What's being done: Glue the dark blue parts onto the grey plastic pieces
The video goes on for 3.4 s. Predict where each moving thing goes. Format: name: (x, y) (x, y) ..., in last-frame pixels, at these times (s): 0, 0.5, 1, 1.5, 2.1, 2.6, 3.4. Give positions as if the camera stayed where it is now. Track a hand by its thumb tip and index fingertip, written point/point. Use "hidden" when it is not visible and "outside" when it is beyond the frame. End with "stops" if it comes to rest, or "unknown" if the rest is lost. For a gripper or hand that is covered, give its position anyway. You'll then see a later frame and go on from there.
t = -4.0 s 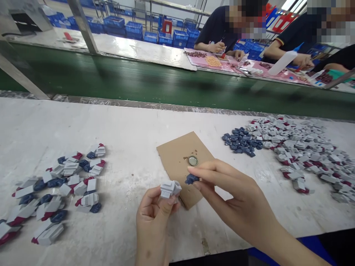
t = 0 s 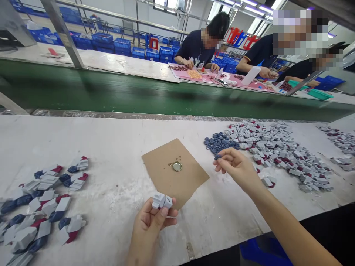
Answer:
grey plastic piece with red tip: (162, 201) (162, 203) (162, 204) (162, 204) (163, 209) (164, 214) (165, 204)
small dark blue part: (217, 157) (184, 163) (182, 164) (175, 166) (170, 199) (171, 205) (176, 203)
left hand: (171, 204)/(170, 200) (169, 204)/(170, 201) (167, 205)/(167, 200) (168, 206)/(168, 200) (173, 210)/(170, 203) (173, 214)/(168, 206) (171, 207)/(173, 202)
right hand: (219, 159)/(217, 156) (184, 166)/(180, 161) (184, 167)/(178, 161) (182, 167)/(174, 164) (180, 199)/(167, 194) (180, 206)/(168, 204) (187, 196)/(176, 189)

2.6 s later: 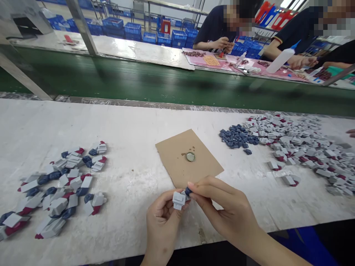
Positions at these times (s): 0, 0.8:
grey plastic piece with red tip: (180, 199) (180, 191)
left hand: (188, 200)/(184, 193) (186, 193)/(188, 189)
right hand: (197, 193)/(186, 190) (206, 184)/(194, 177)

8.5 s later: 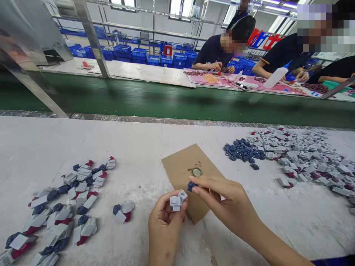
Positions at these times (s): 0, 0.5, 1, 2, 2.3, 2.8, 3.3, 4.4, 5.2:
grey plastic piece with red tip: (178, 200) (179, 201) (178, 203) (181, 201) (176, 197) (176, 207) hidden (107, 196) (107, 196)
small dark blue part: (191, 186) (186, 191) (184, 195) (187, 196) (184, 191) hidden hidden (112, 187) (112, 187)
grey plastic piece with red tip: (285, 183) (285, 183) (285, 183) (285, 183) (285, 183) (285, 183) (285, 183) (262, 206) (191, 199)
left hand: (186, 201)/(182, 195) (188, 201)/(184, 196) (186, 202)/(184, 197) (190, 204)/(191, 201) (184, 199)/(186, 200) (178, 206)/(188, 207) (172, 208)/(188, 217) (243, 216)/(228, 201) (199, 198)/(197, 202)
right hand: (198, 187)/(188, 181) (193, 193)/(181, 188) (193, 195)/(182, 194) (194, 196)/(185, 195) (207, 175)/(192, 174) (168, 172)/(155, 198) (179, 179)/(160, 219) (264, 199)/(266, 186) (242, 157)/(245, 158)

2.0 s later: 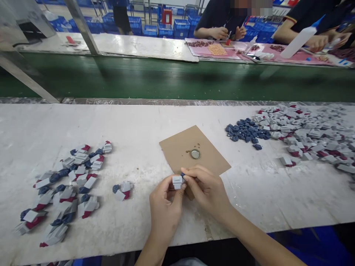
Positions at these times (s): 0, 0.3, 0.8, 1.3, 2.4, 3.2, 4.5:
grey plastic piece with red tip: (177, 181) (172, 177) (172, 186) hidden (106, 177) stops
small dark blue part: (183, 176) (180, 172) hidden hidden (110, 169) stops
grey plastic piece with red tip: (288, 161) (288, 161) (288, 161) (288, 161) (258, 183) (187, 179) (171, 180)
small dark blue part: hidden hidden hidden hidden hidden (249, 135) (218, 156)
left hand: (185, 183)/(186, 180) (178, 179)/(181, 180) (172, 186)/(183, 186) (167, 187)/(182, 195) (236, 193)/(223, 180) (193, 177)/(192, 181) (176, 181)/(172, 177)
right hand: (189, 176)/(180, 175) (202, 155)/(187, 155) (161, 154)/(149, 179) (172, 160)/(153, 197) (261, 177)/(265, 165) (243, 138)/(246, 138) (218, 155)/(213, 147)

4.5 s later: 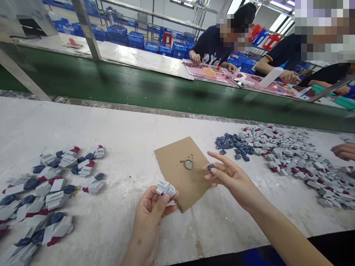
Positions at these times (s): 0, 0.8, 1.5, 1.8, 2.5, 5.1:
grey plastic piece with red tip: (166, 190) (164, 190) (164, 190) (165, 190) (171, 195) hidden
small dark blue part: (211, 168) (207, 168) (191, 162) (189, 163) (187, 186) hidden
left hand: (172, 191)/(167, 187) (170, 191)/(166, 189) (172, 191)/(166, 190) (171, 191)/(164, 191) (176, 196)/(171, 196) (237, 198)/(236, 200)
right hand: (212, 167)/(206, 159) (204, 168)/(204, 168) (195, 165)/(188, 159) (197, 166)/(186, 161) (190, 189)/(179, 178) (231, 213)/(240, 191)

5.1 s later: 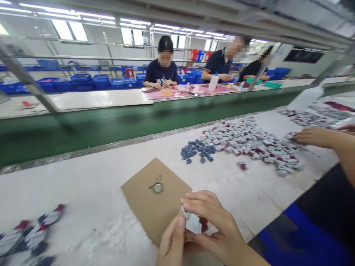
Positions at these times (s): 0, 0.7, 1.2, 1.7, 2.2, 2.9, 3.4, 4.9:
grey plastic piece with red tip: (192, 222) (142, 227) (137, 229) (125, 234) (118, 237) (124, 241) (123, 243) hidden
small dark blue part: hidden hidden (195, 156) (164, 183) (159, 186) (133, 223) (130, 232) hidden
left hand: (181, 216)/(192, 214) (142, 227)/(145, 222) (134, 229)/(132, 222) (126, 236)/(127, 227) (120, 238)/(124, 232) (128, 240)/(127, 238) (131, 241)/(125, 246) (170, 246)/(169, 228)
right hand: (187, 232)/(185, 207) (194, 158)/(195, 154) (194, 158)/(192, 156) (162, 185)/(162, 182) (159, 188)/(154, 184) (137, 223)/(133, 219) (134, 234)/(128, 237) (233, 169)/(226, 169)

